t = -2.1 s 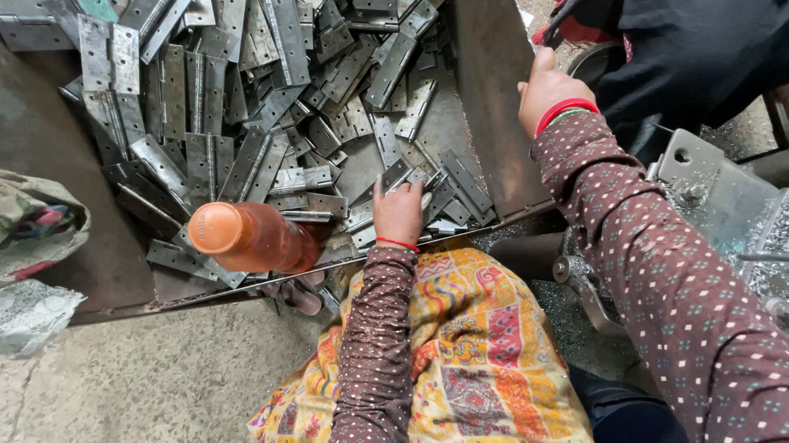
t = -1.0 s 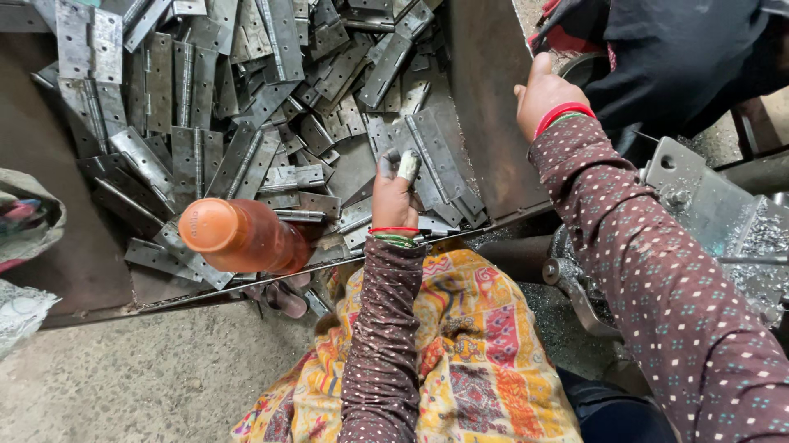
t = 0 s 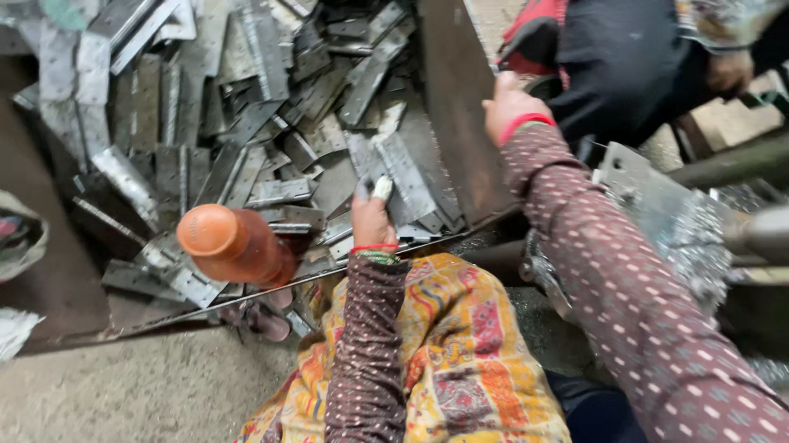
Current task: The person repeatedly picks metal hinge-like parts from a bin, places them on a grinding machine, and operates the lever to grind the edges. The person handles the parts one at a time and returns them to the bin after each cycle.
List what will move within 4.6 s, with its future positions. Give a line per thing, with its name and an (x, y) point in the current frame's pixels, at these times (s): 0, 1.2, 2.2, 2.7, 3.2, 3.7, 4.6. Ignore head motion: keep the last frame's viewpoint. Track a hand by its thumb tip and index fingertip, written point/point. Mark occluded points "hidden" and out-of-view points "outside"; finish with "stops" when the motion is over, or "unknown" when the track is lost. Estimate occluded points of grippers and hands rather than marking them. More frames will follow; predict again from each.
steel butt hinge: (391, 176) (702, 306) (700, 297) (705, 284) (715, 245) (717, 259) (708, 232)
metal machine lever: hidden (612, 357) (588, 355) (576, 365) (585, 360) (581, 376) (603, 368)
left hand: (386, 185)/(380, 172) (674, 314)/(704, 266) (676, 334)/(675, 301) (671, 332)/(669, 300) (676, 295)/(676, 265) (680, 305)/(681, 272) (677, 272)/(669, 254)
right hand: (485, 106)/(509, 86) (624, 403)/(645, 404) (586, 390)/(610, 388) (574, 397)/(594, 392) (579, 396)/(600, 392) (576, 403)/(599, 394) (598, 395)/(622, 379)

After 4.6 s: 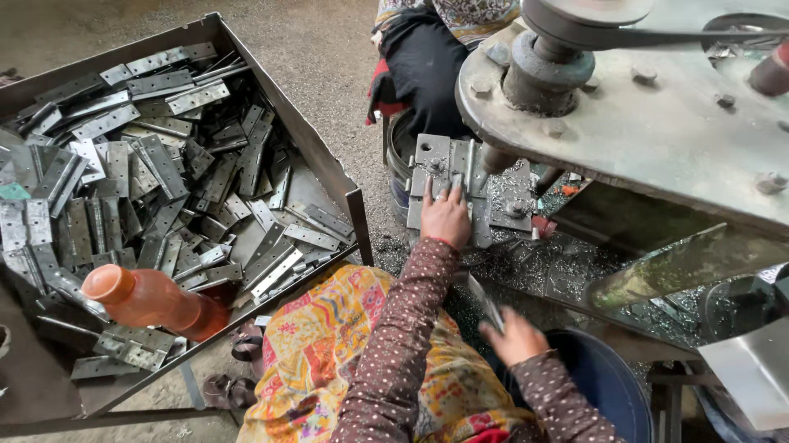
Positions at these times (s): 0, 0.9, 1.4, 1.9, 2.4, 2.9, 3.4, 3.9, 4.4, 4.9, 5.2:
steel butt hinge: (469, 170) (440, 215) (466, 215) (469, 218) (465, 193) (467, 182) (466, 177) (468, 164) (463, 158) stops
steel butt hinge: (275, 272) (275, 272) (275, 272) (275, 272) (275, 272) (275, 272) (275, 272) (275, 272) (275, 272) (275, 272) (264, 251)
metal machine lever: (485, 303) (499, 309) (499, 309) (479, 326) (483, 305) (486, 294) (477, 312) (482, 317) (476, 282) (503, 272) (510, 275)
left hand: (463, 203)/(463, 195) (485, 221)/(484, 212) (458, 242)/(453, 219) (465, 245)/(457, 222) (463, 223)/(456, 204) (460, 224)/(456, 204) (461, 221)/(459, 213) (457, 201)/(455, 200) (360, 229)/(356, 214) (259, 258)/(257, 251) (252, 254)/(253, 251)
right hand: (486, 324)/(505, 306) (521, 299)/(535, 286) (512, 302)/(520, 290) (477, 346)/(496, 324) (483, 333)/(503, 316) (485, 329)/(508, 311) (475, 342)/(496, 319) (479, 343)/(496, 325) (499, 291)/(511, 272) (531, 272)/(538, 273) (540, 274)/(548, 275)

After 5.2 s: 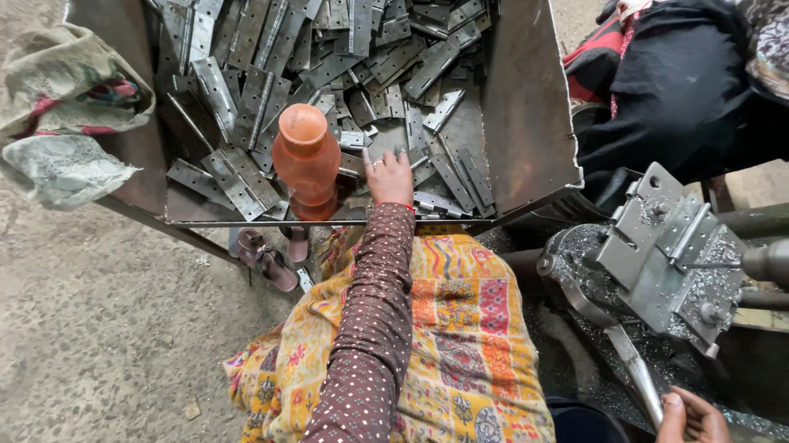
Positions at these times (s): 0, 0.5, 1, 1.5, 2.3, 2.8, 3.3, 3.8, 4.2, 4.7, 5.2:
steel butt hinge: (415, 170) (407, 156) (413, 155) (425, 144) (684, 295) (692, 298) (689, 296) (682, 277) (692, 273) (700, 279) (710, 268)
metal machine lever: (636, 369) (633, 365) (634, 372) (638, 373) (669, 403) (630, 374) (569, 380) (572, 382) (596, 373) (594, 377) (579, 375)
left hand: (399, 163)/(399, 160) (398, 164)/(398, 153) (397, 164)/(399, 148) (409, 169)/(397, 138) (663, 306)/(661, 266) (668, 309)/(669, 283) (656, 317)/(661, 289) (656, 296)/(657, 270) (659, 296)/(662, 269) (661, 306)/(664, 284) (667, 296)/(664, 281)
right hand: (675, 395)/(678, 399) (666, 392)/(672, 391) (668, 399)/(672, 403) (653, 399)/(666, 391) (657, 413)/(676, 405) (605, 401)/(639, 398) (545, 400)/(574, 394) (556, 396)/(583, 392) (570, 390)/(599, 388) (571, 394)/(597, 396) (553, 399)/(589, 393)

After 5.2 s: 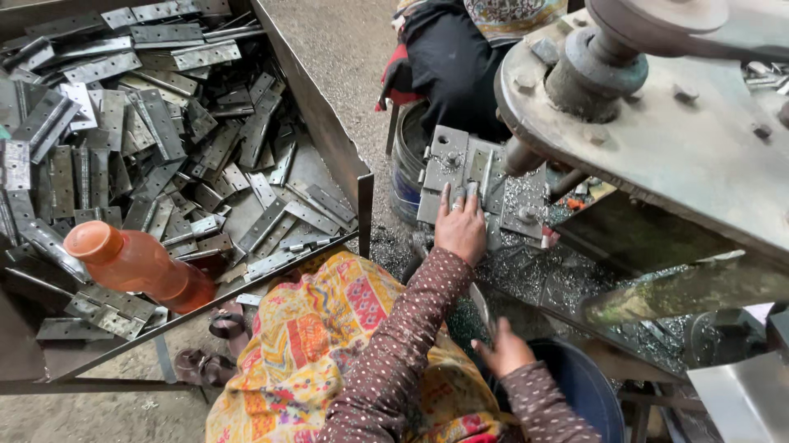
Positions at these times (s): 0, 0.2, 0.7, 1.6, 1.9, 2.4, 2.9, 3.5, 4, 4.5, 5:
steel butt hinge: (485, 177) (484, 163) (481, 169) (454, 205) (467, 202) (479, 209) (482, 202) (480, 188) (481, 168) (479, 165) (482, 157)
metal machine lever: (482, 308) (487, 295) (489, 300) (502, 309) (504, 309) (489, 302) (487, 300) (486, 299) (477, 305) (471, 317) (481, 288)
left hand: (475, 213)/(473, 203) (478, 194)/(473, 185) (474, 204)/(471, 197) (499, 222)/(497, 212) (461, 205)/(451, 182) (477, 235)/(472, 212) (474, 233)/(470, 221) (472, 220)/(469, 203) (473, 211)/(469, 201) (475, 202)/(470, 198) (360, 220)/(347, 203)
right hand: (474, 340)/(501, 318) (481, 327)/(507, 319) (491, 323)/(509, 309) (515, 302)/(525, 290) (514, 302)/(521, 290) (499, 313)/(511, 295) (485, 329)/(509, 303) (477, 323)/(504, 305) (467, 332)/(493, 311) (467, 346)/(486, 329) (490, 305)/(501, 283)

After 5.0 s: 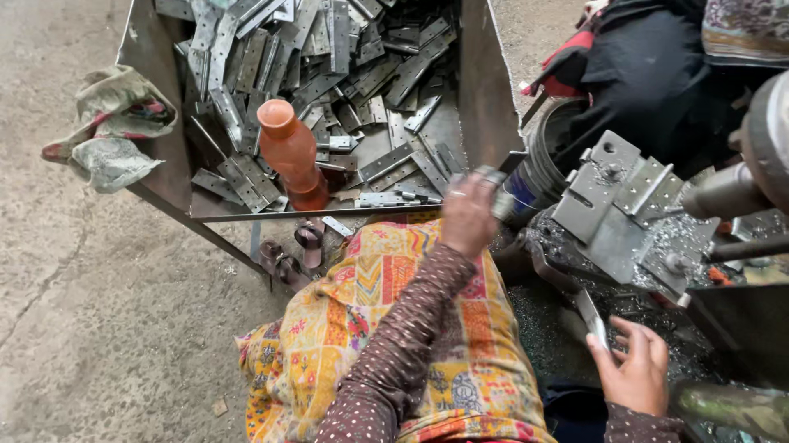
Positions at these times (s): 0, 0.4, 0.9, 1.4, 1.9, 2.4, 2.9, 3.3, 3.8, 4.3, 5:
steel butt hinge: (386, 162) (382, 159) (405, 152) (452, 145) (629, 250) (640, 232) (645, 225) (647, 211) (651, 206) (664, 185) (650, 263)
metal machine lever: (593, 320) (602, 324) (609, 327) (597, 316) (610, 333) (579, 333) (590, 323) (561, 333) (560, 342) (571, 330) (620, 344)
left hand: (503, 199)/(496, 176) (394, 165)/(390, 152) (396, 165)/(390, 155) (446, 169)/(419, 140) (605, 278)/(605, 252) (623, 248)/(626, 228) (619, 250)/(621, 233) (614, 247)/(616, 223) (629, 238)/(626, 220) (639, 218)/(632, 211) (621, 297)/(624, 269)
right hand: (598, 341)/(619, 324) (617, 338)/(628, 330) (622, 346)/(630, 337) (608, 339)/(616, 332) (610, 343)/(620, 337) (567, 353)/(598, 339) (566, 352)/(603, 351) (541, 360)/(571, 353) (544, 361)/(575, 353) (553, 353)/(584, 352) (633, 343)/(665, 335)

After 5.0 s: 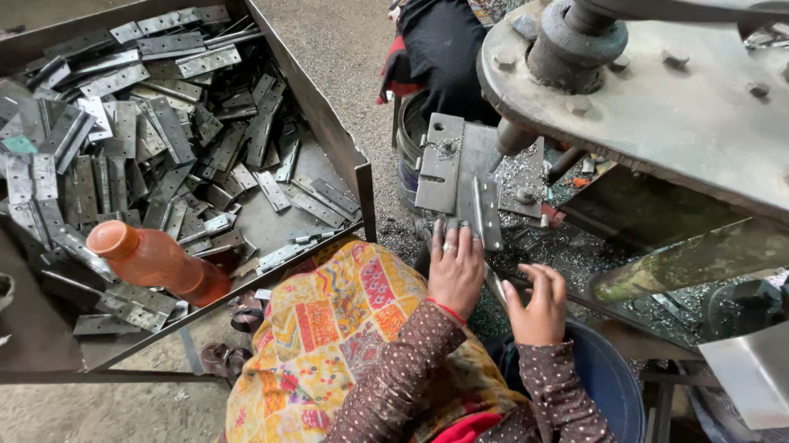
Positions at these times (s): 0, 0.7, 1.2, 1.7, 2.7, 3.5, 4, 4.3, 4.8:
steel butt hinge: (481, 213) (456, 184) (479, 192) (476, 192) (474, 182) (478, 155) (477, 158) (482, 147) (482, 147)
metal machine lever: (496, 288) (490, 275) (491, 282) (489, 282) (480, 307) (482, 293) (479, 309) (490, 289) (483, 270)
left hand: (477, 250)/(469, 226) (462, 208)/(461, 182) (474, 222)/(470, 203) (471, 222)/(467, 206) (468, 214)/(465, 192) (474, 207)/(469, 196) (470, 197)/(469, 193) (450, 217)/(452, 197) (309, 199)/(310, 195)
right hand: (504, 282)/(521, 263) (505, 291)/(518, 272) (499, 301)/(514, 281) (484, 315)/(508, 299) (478, 327)/(497, 312) (475, 322)/(498, 305) (475, 328)/(493, 316) (490, 310)/(508, 297) (498, 276)/(505, 263)

